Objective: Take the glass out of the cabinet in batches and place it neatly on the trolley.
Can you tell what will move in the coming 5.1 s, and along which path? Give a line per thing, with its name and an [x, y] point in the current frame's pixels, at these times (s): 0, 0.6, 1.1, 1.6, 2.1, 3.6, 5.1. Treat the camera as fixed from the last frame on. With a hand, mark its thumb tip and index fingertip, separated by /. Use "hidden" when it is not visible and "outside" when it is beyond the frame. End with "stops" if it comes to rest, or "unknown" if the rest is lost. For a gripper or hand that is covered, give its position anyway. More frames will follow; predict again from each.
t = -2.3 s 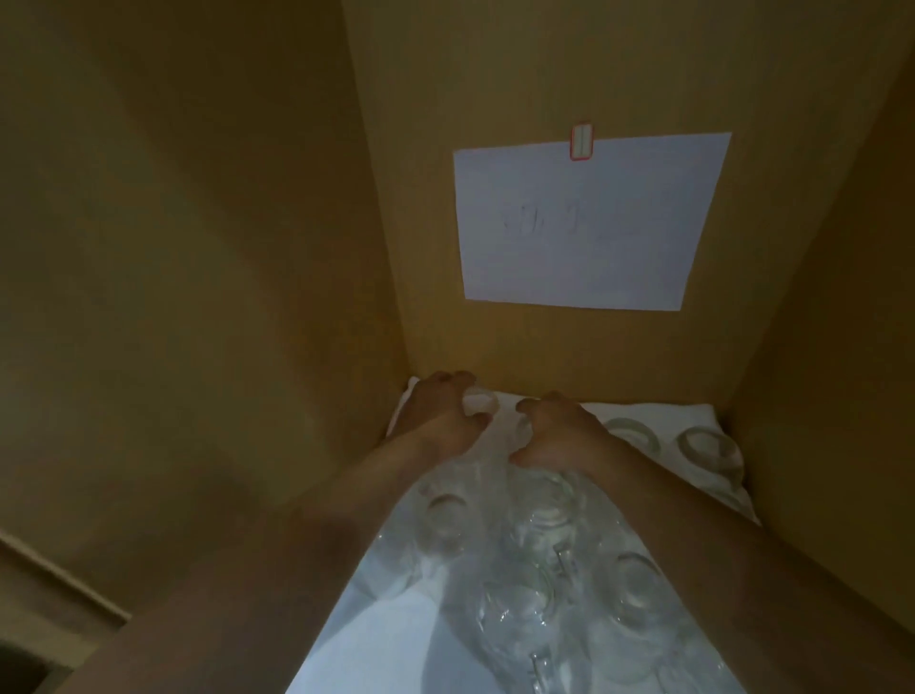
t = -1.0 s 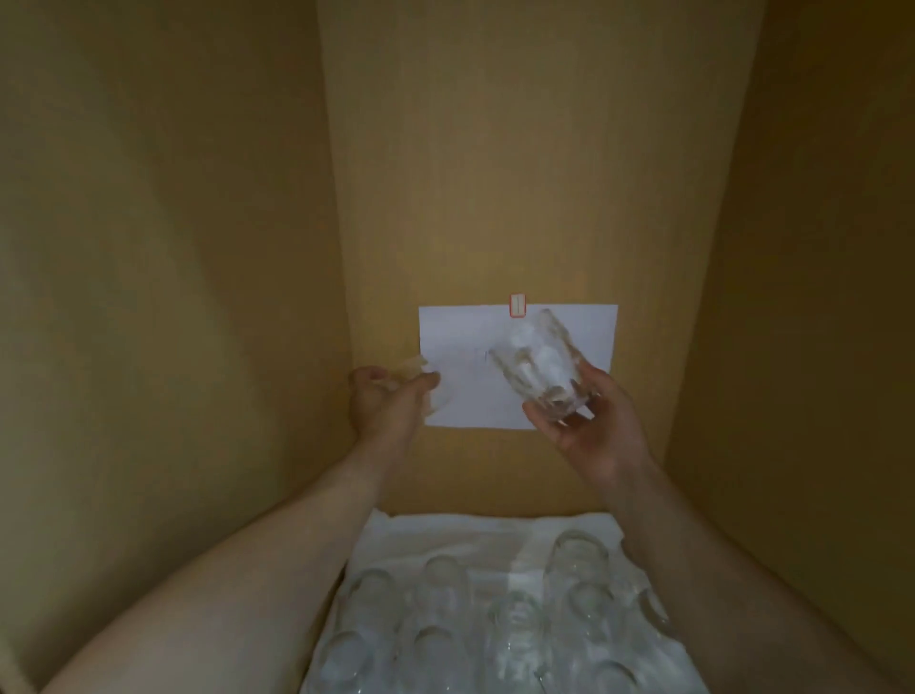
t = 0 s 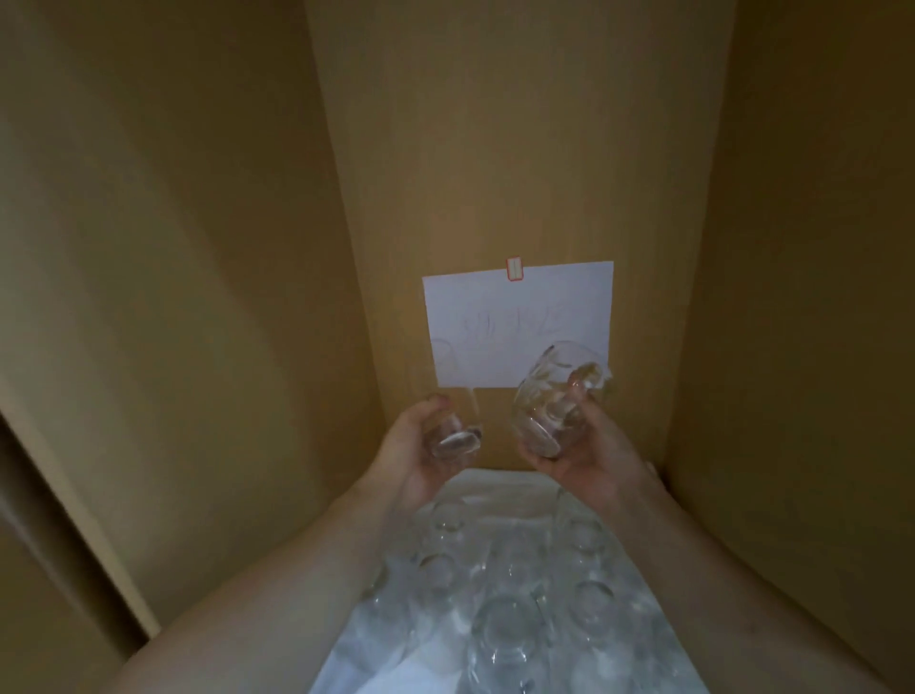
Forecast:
tall clear glass tumbler: [448, 399] [419, 426] [447, 544] outside hidden hidden hidden
dimpled glass mug with red sticker: [558, 398] [530, 474] outside hidden hidden hidden hidden
left hand: [462, 404]/[458, 417] [449, 436]/[428, 424] [479, 604]/[483, 539] outside unknown
right hand: [561, 385]/[535, 393] [535, 441]/[510, 433] [621, 673]/[590, 608] unknown

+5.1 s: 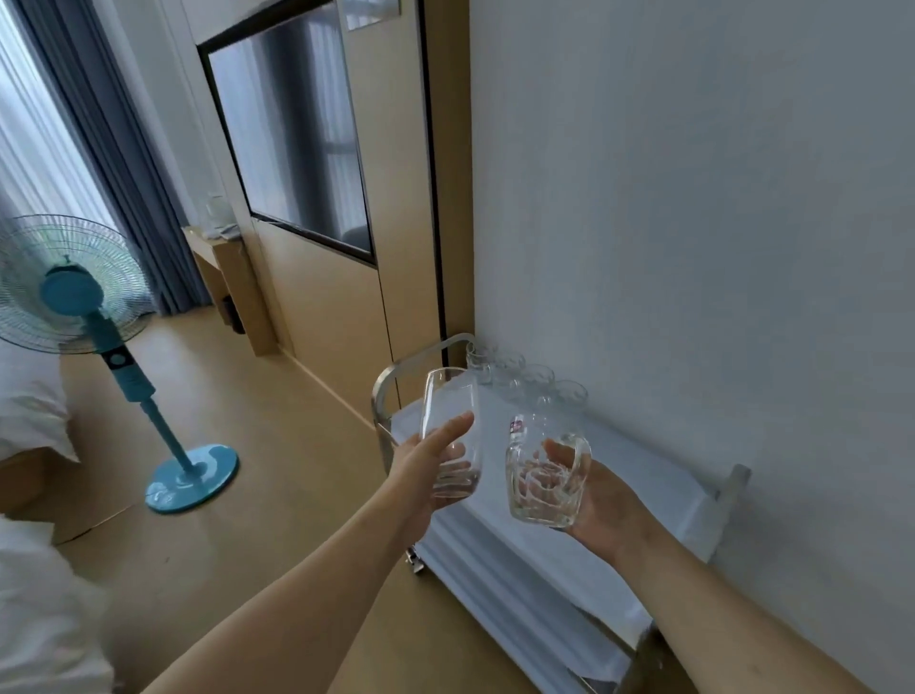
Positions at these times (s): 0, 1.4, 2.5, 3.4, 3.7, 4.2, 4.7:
tall clear glass tumbler: [452, 432] [531, 401] [547, 408] [534, 410] [503, 413] [458, 433] [444, 495]
dimpled glass mug with red sticker: [546, 471] [600, 456] [609, 435] [617, 432] stops
left hand: [478, 422]/[461, 447] [551, 402]/[526, 402] [557, 429]/[544, 404] [536, 433]/[531, 405] [501, 435]/[499, 409] [455, 454]/[455, 428] [443, 527]/[441, 492]
right hand: [534, 446]/[528, 459] [585, 439]/[604, 438] [584, 436]/[620, 416] [592, 472]/[616, 464] [537, 473]/[561, 467] [476, 509]/[498, 499] [464, 567]/[491, 556]

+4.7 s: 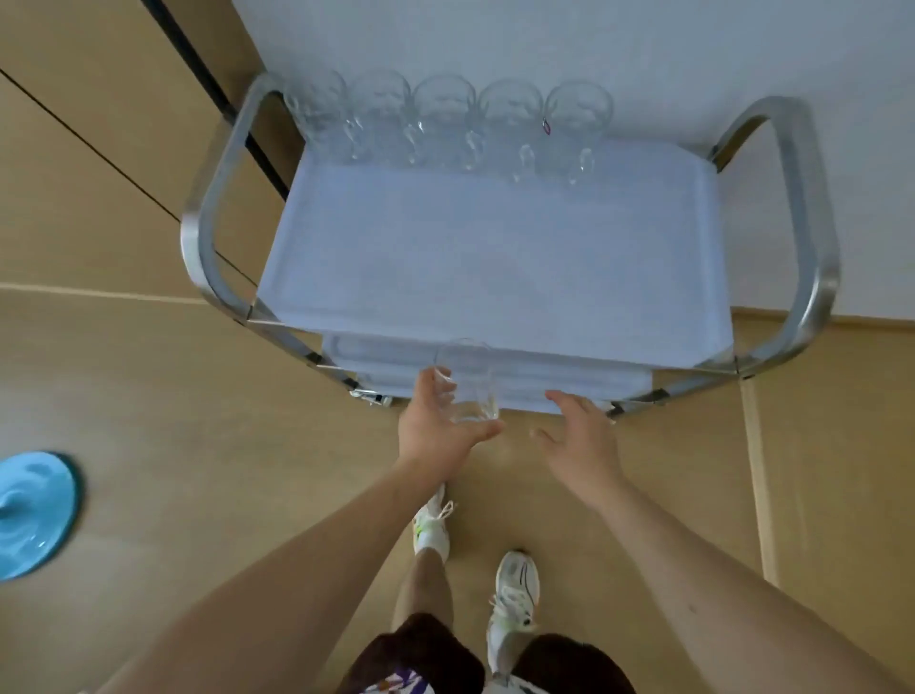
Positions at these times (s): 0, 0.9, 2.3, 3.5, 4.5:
tall clear glass tumbler: [467, 381] [471, 410] [450, 335] [439, 236] [437, 242]
left hand: [502, 422]/[456, 377] [498, 431]/[463, 402] [424, 355]/[406, 325] [412, 324]/[402, 311] [412, 324]/[403, 313]
right hand: [535, 432]/[547, 395] [515, 431]/[530, 404] [443, 366]/[465, 332] [429, 265]/[452, 251] [435, 280]/[462, 260]

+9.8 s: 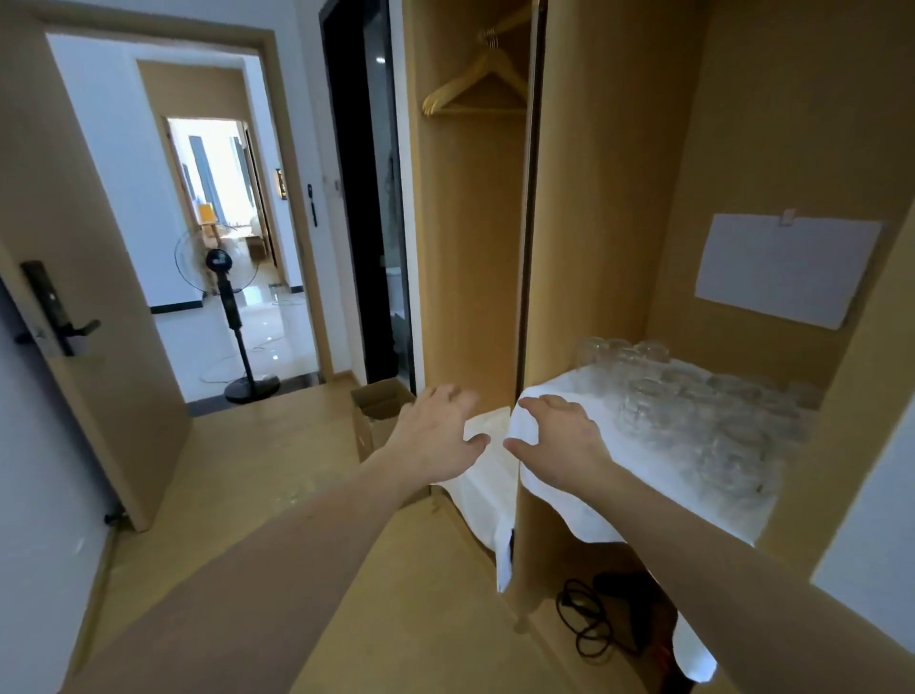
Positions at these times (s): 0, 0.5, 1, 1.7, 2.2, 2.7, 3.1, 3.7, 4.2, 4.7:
dimpled glass mug with handle: hidden [755, 393] [755, 393] [755, 393] [755, 393] [755, 393] [764, 390] [758, 362] [724, 283] [673, 258]
tall clear glass tumbler: hidden [802, 403] [802, 403] [802, 403] [802, 403] [802, 403] [808, 401] [807, 382] [792, 292] [722, 262]
left hand: [487, 431]/[476, 393] [550, 374]/[543, 346] [590, 364]/[591, 341] [615, 342]/[631, 322] [682, 347]/[695, 334] [753, 366]/[766, 353] [767, 394]/[785, 387] [759, 363]/[776, 344] [718, 270]/[712, 271] [660, 239]/[683, 256]
right hand: [504, 434]/[522, 396] [560, 379]/[572, 358] [596, 375]/[616, 357] [623, 354]/[652, 353] [701, 356]/[738, 352] [764, 376]/[795, 375] [773, 398]/[798, 396] [768, 376]/[809, 372] [767, 285]/[807, 298] [702, 245]/[717, 256]

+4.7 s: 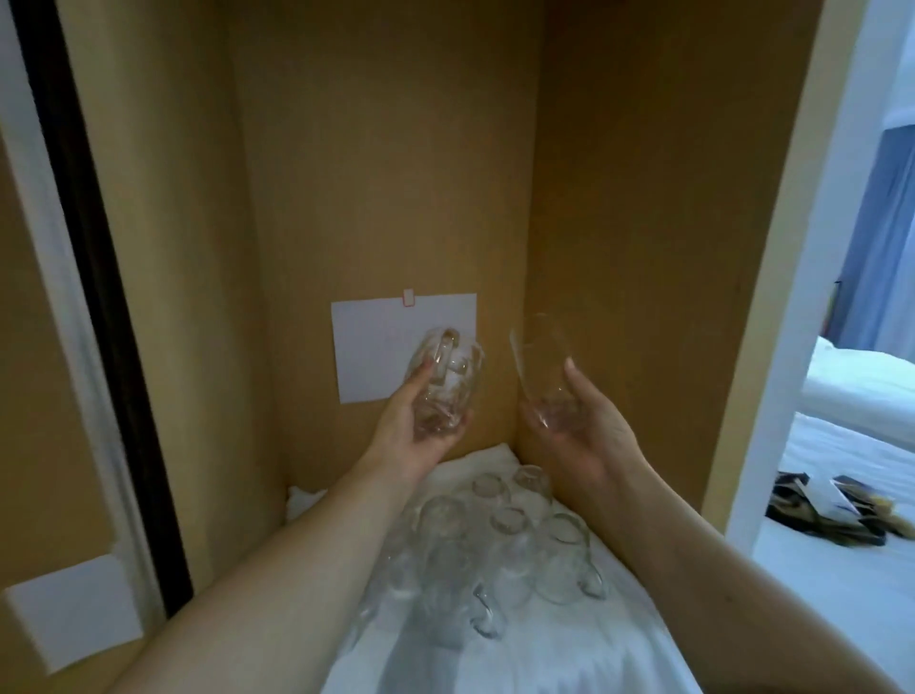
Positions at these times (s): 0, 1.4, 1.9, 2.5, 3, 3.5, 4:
dimpled glass mug with handle: [445, 381] outside outside outside outside outside hidden
tall clear glass tumbler: [545, 372] outside outside hidden hidden hidden hidden
left hand: [442, 362]/[445, 374] outside outside outside outside unknown
right hand: [556, 361]/[538, 367] outside unknown

